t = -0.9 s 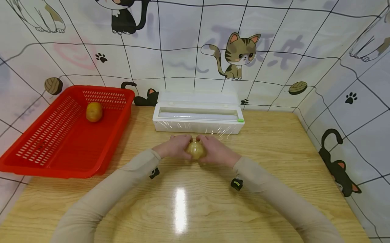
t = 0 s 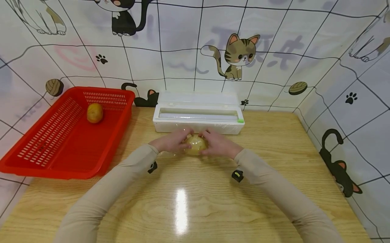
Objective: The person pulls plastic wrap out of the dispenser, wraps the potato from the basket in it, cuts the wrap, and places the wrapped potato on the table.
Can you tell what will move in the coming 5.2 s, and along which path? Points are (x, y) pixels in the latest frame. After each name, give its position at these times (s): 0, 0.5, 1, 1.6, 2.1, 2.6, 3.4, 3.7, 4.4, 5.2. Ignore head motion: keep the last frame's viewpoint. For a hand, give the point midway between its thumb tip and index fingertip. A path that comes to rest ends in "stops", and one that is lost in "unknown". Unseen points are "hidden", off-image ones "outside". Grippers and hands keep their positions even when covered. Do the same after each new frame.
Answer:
clear plastic wrap sheet: (196, 139) (197, 140) (201, 139) (207, 140) (213, 141) (204, 138) stops
left hand: (195, 141) (195, 140) (196, 139) (200, 139) (208, 138) (225, 131) (244, 123) (242, 123) (240, 122) (237, 121)
right hand: (201, 146) (202, 143) (203, 141) (222, 131) (239, 124) stops

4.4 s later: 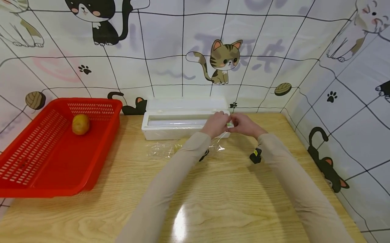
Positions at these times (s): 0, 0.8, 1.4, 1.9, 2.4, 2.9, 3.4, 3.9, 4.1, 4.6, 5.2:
clear plastic wrap sheet: (174, 148) (174, 148) (174, 148) (174, 148) (174, 148) (174, 148) (174, 148) (174, 148) (189, 142) stops
green slide cutter: (229, 124) (227, 124) (214, 125) (192, 124) (162, 126) (145, 124) stops
left hand: (228, 125) (226, 124) (214, 124) (194, 123) (163, 126) (148, 126) (146, 125) (170, 135) (173, 137) (171, 136) (174, 135)

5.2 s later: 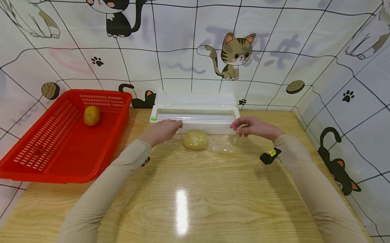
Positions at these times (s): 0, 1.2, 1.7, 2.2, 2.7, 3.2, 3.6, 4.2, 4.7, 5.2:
left hand: (182, 129) (190, 130) (189, 131) (188, 130) (189, 135) (190, 136) (190, 137) (192, 142) (190, 141) (187, 141)
right hand: (237, 130) (214, 129) (211, 132) (210, 125) (209, 132) (208, 135) (210, 137) (210, 140) (209, 143) (214, 141)

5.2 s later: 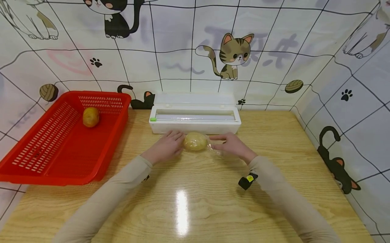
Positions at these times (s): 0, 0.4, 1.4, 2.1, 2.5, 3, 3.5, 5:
clear plastic wrap sheet: (197, 142) (196, 142) (199, 141) (202, 145) (199, 144) (200, 147) (201, 150) (203, 151)
left hand: (186, 141) (193, 140) (196, 141) (197, 140) (198, 142) (201, 144) stops
right hand: (213, 141) (204, 141) (213, 144) (216, 155) (209, 155) (209, 156) (207, 157) (212, 152)

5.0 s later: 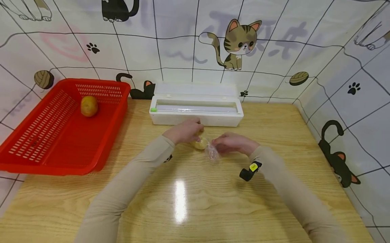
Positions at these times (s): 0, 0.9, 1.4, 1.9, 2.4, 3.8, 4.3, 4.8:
clear plastic wrap sheet: (205, 144) (203, 142) (202, 141) (202, 139) (203, 139) (196, 139) (191, 139) (191, 141)
left hand: (204, 137) (204, 137) (204, 137) (205, 138) (204, 137) (198, 135) (188, 144) (191, 143)
right hand: (213, 145) (212, 147) (210, 144) (209, 144) (209, 134) (207, 133) (205, 134) (206, 139)

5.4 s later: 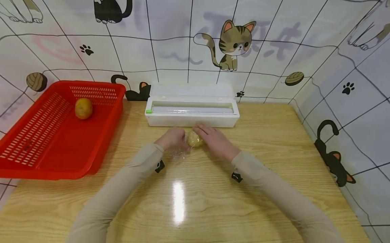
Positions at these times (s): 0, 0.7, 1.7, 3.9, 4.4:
clear plastic wrap sheet: (189, 142) (195, 140) (197, 141) stops
right hand: (200, 137) (199, 137) (198, 135) (204, 130) (208, 138)

